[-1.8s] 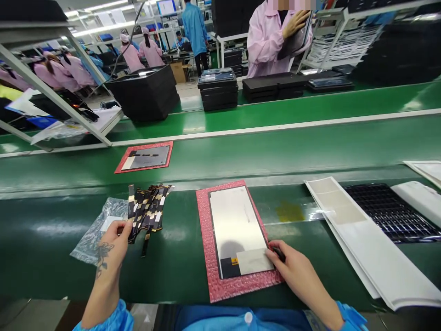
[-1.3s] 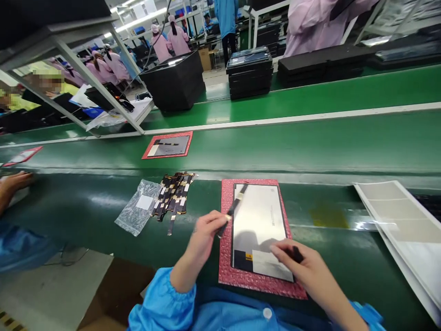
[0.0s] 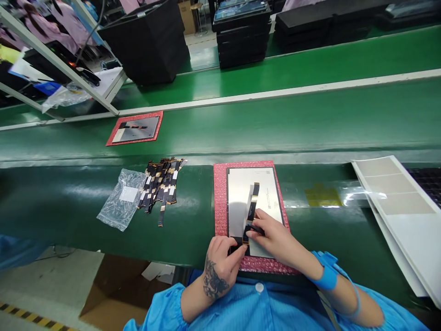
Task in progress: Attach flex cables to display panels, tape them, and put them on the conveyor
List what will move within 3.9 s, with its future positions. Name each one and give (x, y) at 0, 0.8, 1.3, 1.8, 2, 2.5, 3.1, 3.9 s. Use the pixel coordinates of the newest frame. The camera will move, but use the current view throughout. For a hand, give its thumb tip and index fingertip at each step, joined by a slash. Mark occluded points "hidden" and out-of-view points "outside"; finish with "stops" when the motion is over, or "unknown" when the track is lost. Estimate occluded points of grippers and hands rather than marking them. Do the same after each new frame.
black tweezers: (256, 228) (255, 229) (255, 228) (254, 229) (254, 230) (254, 233) (254, 229) (360, 192)
left hand: (238, 252)/(247, 246) (239, 252)/(246, 246) (239, 251)/(246, 247) (238, 251)/(245, 246) (239, 252)/(246, 246) (240, 257)/(246, 246) (239, 254)/(247, 242) (294, 223)/(298, 208)
right hand: (248, 230)/(253, 239) (249, 230)/(256, 239) (249, 230)/(253, 237) (250, 230)/(255, 238) (250, 231)/(254, 239) (249, 234)/(250, 241) (251, 229)/(252, 229) (345, 189)/(340, 187)

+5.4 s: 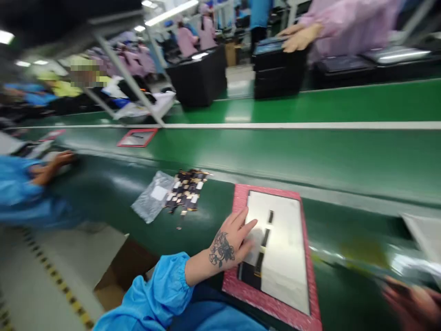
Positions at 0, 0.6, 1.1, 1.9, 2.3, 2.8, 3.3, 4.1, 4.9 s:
display panel on pink bubble wrap: (276, 246) (276, 246) (276, 246) (281, 235) stops
black tweezers: hidden hidden (324, 293) (314, 288) (315, 287) (316, 288) (316, 288) (316, 289) (332, 297)
left hand: (258, 247)/(260, 225) (250, 256)/(257, 238) (245, 272)/(252, 256) (254, 281)/(261, 264) (253, 280)/(261, 264) (252, 280)/(261, 264) (253, 280)/(261, 265) (264, 290)/(274, 277) (266, 295)/(277, 273)

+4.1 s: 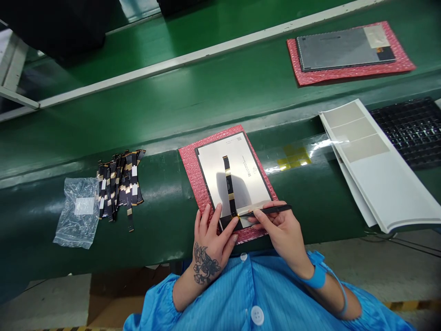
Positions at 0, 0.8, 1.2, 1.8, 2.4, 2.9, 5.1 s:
display panel on pink bubble wrap: (233, 180) (233, 180) (233, 180) (233, 180) (233, 180) (231, 186) outside
display panel on pink bubble wrap: (345, 48) (345, 48) (345, 48) (345, 48) (345, 48) (345, 48) (235, 85)
black flex cable: (229, 187) (229, 187) (229, 187) (229, 187) (229, 187) (225, 189) (2, 96)
black tweezers: (267, 211) (278, 211) (279, 212) (281, 213) (305, 206) (292, 210) (282, 81)
left hand: (232, 233)/(237, 218) (235, 235)/(238, 214) (237, 239)/(242, 211) (237, 239)/(241, 210) (241, 250)/(248, 226) (212, 232)/(205, 204) (139, 187)/(134, 194)
right hand: (255, 210)/(264, 207) (266, 209)/(274, 206) (266, 210)/(273, 207) (269, 210)/(276, 207) (292, 203)/(300, 200) (284, 207)/(286, 204) (260, 81)/(262, 77)

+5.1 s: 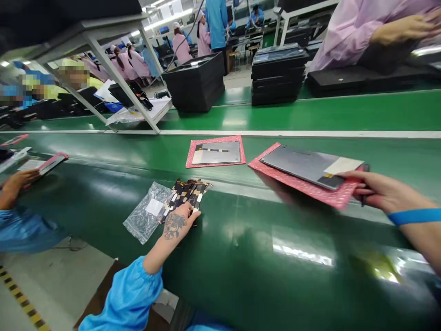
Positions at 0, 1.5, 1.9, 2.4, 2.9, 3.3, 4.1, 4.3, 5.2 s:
display panel on pink bubble wrap: (310, 168) (287, 251) stops
black flex cable: hidden (269, 271) (291, 276) (295, 258) (288, 250) (284, 248) (280, 249) stops
black tweezers: (365, 184) (319, 328) (324, 314) (309, 291) (292, 274) (287, 272) (283, 275) (283, 275) (294, 272)
left hand: (197, 211)/(191, 215) (292, 326)/(290, 323) (284, 291)/(291, 299) (276, 304)/(280, 311) (270, 301)/(279, 290) (271, 298)/(277, 290) (267, 301)/(275, 296) (268, 300)/(276, 296) (270, 305)/(276, 289)
right hand: (337, 173)/(342, 174) outside (291, 306)/(305, 324) (288, 287)/(299, 299) (280, 271)/(283, 282) (279, 273)/(283, 285) (278, 274)/(284, 285) (278, 275)/(282, 284) (287, 269)/(290, 270)

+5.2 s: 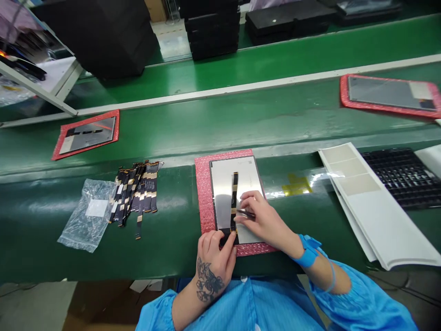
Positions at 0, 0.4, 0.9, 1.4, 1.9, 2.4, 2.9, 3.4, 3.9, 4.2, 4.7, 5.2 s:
black tweezers: (245, 214) (344, 188) (324, 179) (320, 180) (339, 185) (268, 223) (263, 227) (264, 228) (265, 227) (264, 227) (265, 227) (278, 227)
small yellow tape piece: hidden hidden (291, 187) (290, 189) (302, 187) (240, 228) (235, 232) stops
left hand: (230, 246)/(234, 232) (229, 244)/(236, 230) (295, 220)/(288, 195) (290, 218)/(287, 197) (293, 221)/(293, 195) (219, 235)/(224, 220) (223, 236)/(227, 221) (222, 236)/(227, 221) (221, 237)/(227, 221) (221, 238)/(229, 226) (232, 245)/(238, 231) (236, 246)/(239, 230)
right hand: (240, 214)/(242, 214) (345, 172)/(319, 185) (316, 179)/(315, 178) (310, 180)/(312, 180) (333, 182)/(331, 182) (260, 222)/(268, 217) (252, 226)/(261, 222) (251, 226)/(259, 223) (253, 225)/(260, 225) (252, 226)/(259, 224) (252, 227)/(259, 225) (265, 224)/(272, 222)

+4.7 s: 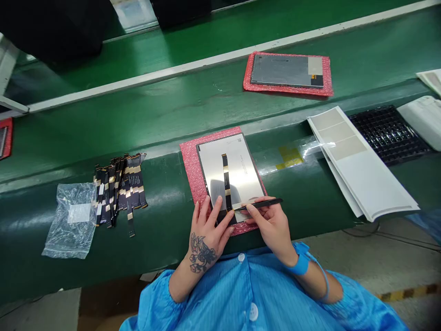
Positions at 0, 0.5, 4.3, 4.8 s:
display panel on pink bubble wrap: (230, 179) (230, 179) (107, 122) (107, 129)
black flex cable: (227, 183) (227, 183) (102, 116) (104, 127)
black tweezers: (260, 203) (272, 201) hidden hidden
left hand: (230, 226)/(234, 212) (234, 226)/(235, 210) (56, 109)/(63, 114) (95, 112)/(87, 109)
right hand: (247, 206)/(254, 202) (260, 200)/(266, 197) unknown

